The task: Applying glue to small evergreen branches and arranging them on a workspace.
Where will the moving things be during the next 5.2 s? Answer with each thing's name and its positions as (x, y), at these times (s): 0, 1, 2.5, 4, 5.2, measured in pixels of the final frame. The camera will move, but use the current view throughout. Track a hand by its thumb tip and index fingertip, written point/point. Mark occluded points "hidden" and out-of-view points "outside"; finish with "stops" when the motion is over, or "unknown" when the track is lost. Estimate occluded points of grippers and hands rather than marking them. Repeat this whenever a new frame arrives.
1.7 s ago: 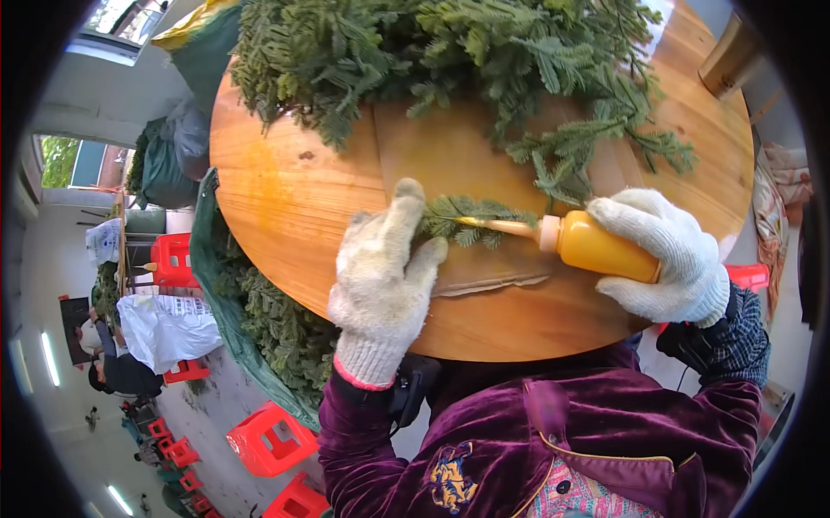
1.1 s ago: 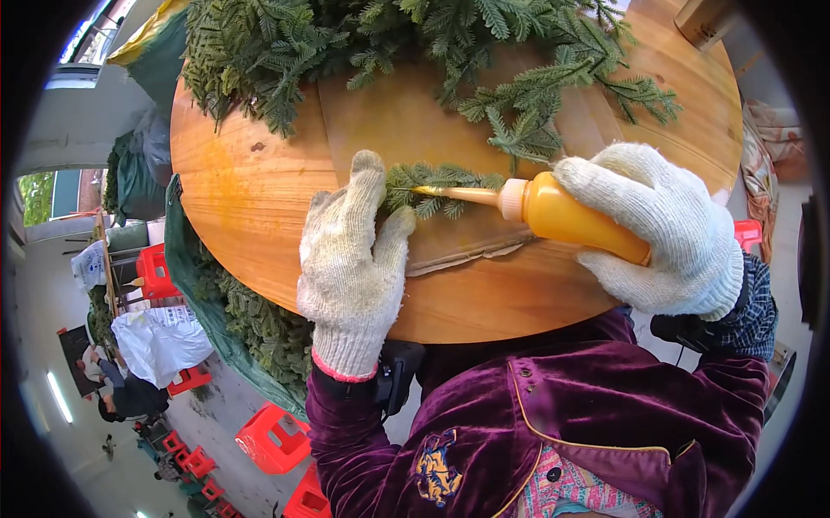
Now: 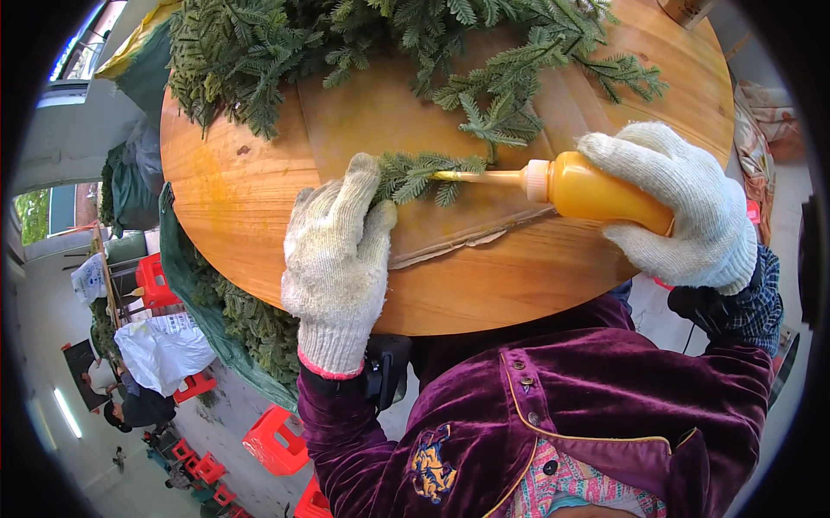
yellow glue squeeze bottle: (591, 190) (612, 183) (684, 162) (661, 131) (639, 156)
small evergreen sprig: (421, 177) (431, 175) (287, 250) hidden hidden
left hand: (383, 213)/(371, 167) (427, 199)/(421, 134) (279, 285)/(237, 261) (251, 160)/(213, 136) (354, 240)/(319, 204)
right hand: (627, 226)/(594, 145) (647, 219)/(613, 139) (710, 211)/(684, 114) (703, 190)/(625, 107) (685, 211)/(616, 110)

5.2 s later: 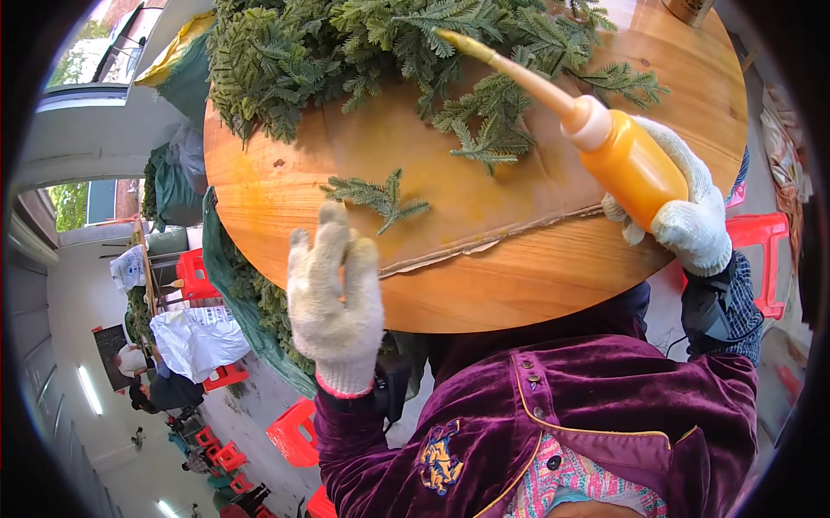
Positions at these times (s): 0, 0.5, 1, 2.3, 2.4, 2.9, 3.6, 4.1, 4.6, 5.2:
yellow glue squeeze bottle: (625, 163) (590, 231) (541, 239) (503, 238) (502, 239) (499, 239) (475, 238) (460, 237) (485, 235) (515, 238)
left hand: (367, 243)/(336, 212) (392, 240)/(322, 197) (392, 242)/(336, 204) (414, 238)/(337, 200) (412, 239)/(334, 202) (393, 229)/(331, 201) (398, 228)/(327, 206) (399, 227)/(343, 200) (400, 224)/(351, 201) (394, 225)/(350, 201)
right hand: (661, 216)/(611, 119) (599, 318)/(594, 174) (550, 304)/(552, 191) (523, 287)/(504, 191) (522, 284)/(504, 191) (517, 278)/(503, 192) (510, 278)/(458, 203) (512, 274)/(445, 207) (538, 270)/(472, 196) (564, 278)/(506, 195)

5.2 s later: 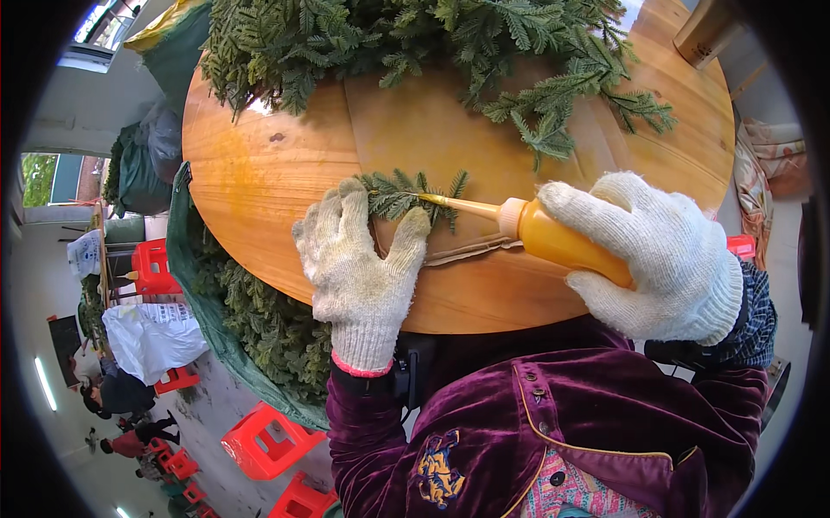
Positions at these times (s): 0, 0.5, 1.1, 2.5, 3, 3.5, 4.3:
yellow glue squeeze bottle: (560, 238) (573, 229) (584, 221) (599, 230) (592, 236) (596, 254) (620, 261)
left hand: (407, 220)/(360, 188) (407, 223)/(353, 191) (400, 228)/(350, 197) (390, 227)/(338, 199) (387, 227)/(334, 199) (390, 225)/(336, 197) (387, 226)/(325, 180)
right hand: (600, 279)/(560, 194) (605, 267)/(566, 183) (603, 261)/(571, 174) (610, 267)/(587, 185) (611, 272)/(586, 195) (613, 292)/(592, 215) (630, 305)/(615, 219)

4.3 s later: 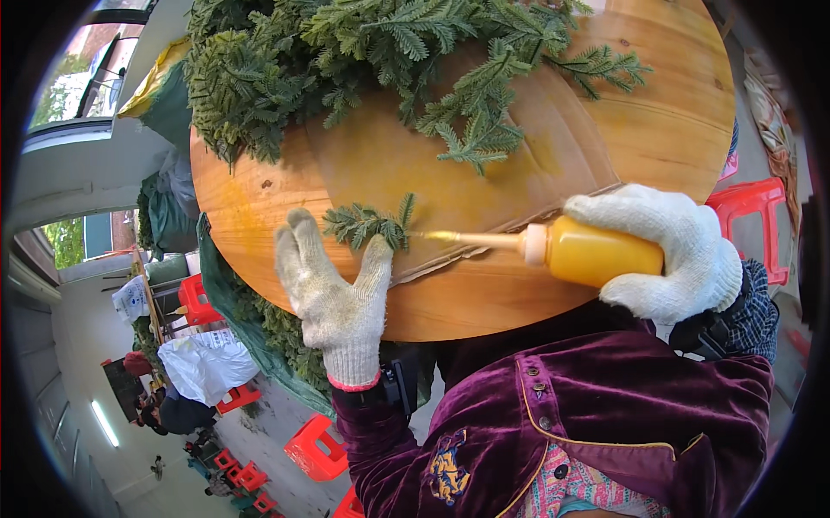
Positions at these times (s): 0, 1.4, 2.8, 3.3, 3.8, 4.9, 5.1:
yellow glue squeeze bottle: (593, 253) (600, 195) (626, 149) (625, 149) (617, 152) (587, 223) (563, 251)
small evergreen sprig: (371, 225) (275, 281) hidden hidden hidden hidden hidden
small evergreen sprig: hidden hidden (390, 39) (334, 218) (344, 243) (397, 224) (404, 225)
left hand: (372, 245)/(307, 218) (286, 292)/(269, 281) (348, 71)/(338, 43) (350, 271)/(333, 255) (324, 291)/(285, 266) (402, 260)/(390, 237) (414, 261)/(399, 238)
right hand: (609, 300)/(582, 206) (622, 239)/(591, 142) (649, 213)/(610, 113) (643, 212)/(611, 108) (632, 213)/(607, 108) (601, 293)/(585, 169) (583, 307)/(559, 205)

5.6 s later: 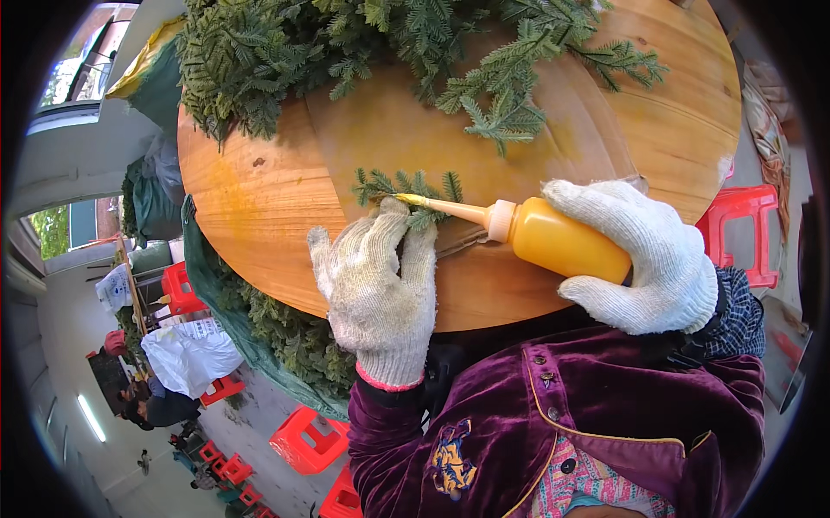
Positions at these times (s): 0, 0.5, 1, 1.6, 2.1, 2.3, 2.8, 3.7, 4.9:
yellow glue squeeze bottle: (559, 238) (547, 226) (546, 219) (552, 211) (552, 210) (551, 205) (549, 201) (600, 225) (663, 244)
small evergreen sprig: (409, 197) (412, 179) stops
left hand: (422, 232)/(405, 215) (409, 229)/(391, 212) (402, 215)/(352, 174) (408, 191)/(357, 146) (409, 194)/(358, 141) (412, 199)/(356, 158) (419, 202)/(362, 164) (419, 219)/(359, 180) (409, 212)/(341, 174)
right hand: (577, 291)/(559, 192) (570, 270)/(548, 181) (569, 264)/(545, 171) (577, 258)/(551, 165) (577, 257)/(553, 163) (577, 252)/(549, 158) (591, 248)/(539, 156) (641, 265)/(595, 174) (672, 302)/(661, 186)

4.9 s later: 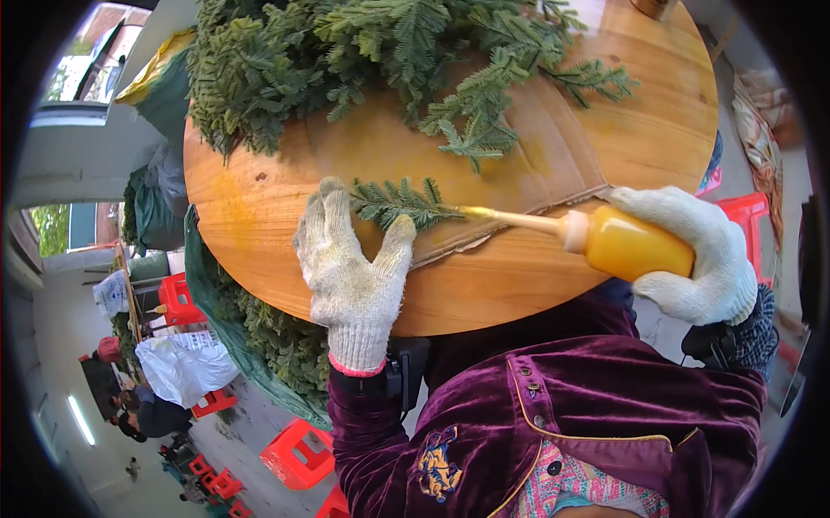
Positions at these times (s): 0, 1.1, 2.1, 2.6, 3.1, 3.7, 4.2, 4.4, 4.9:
yellow glue squeeze bottle: (626, 243) (664, 99) (609, 133) (469, 144) (519, 89) (533, 106) (527, 66) (518, 42) (510, 15)
small evergreen sprig: (476, 135) (476, 135) (480, 131) (415, 202) (326, 243) (344, 243) (352, 252) stops
left hand: (395, 225)/(335, 189) (268, 361)/(256, 355) (427, 181)/(412, 148) (379, 230)/(366, 204) (291, 277)/(288, 259) (384, 281)/(356, 256) (429, 293)/(375, 260) (432, 285)/(388, 249) (448, 273)/(393, 230)
right hand: (639, 297)/(622, 190) (704, 144)/(626, 87) (627, 179)/(589, 124) (516, 218)/(466, 139) (545, 112)/(491, 76) (569, 138)/(508, 89) (567, 73)/(511, 65) (554, 52)/(511, 47) (482, 9)/(459, 13)

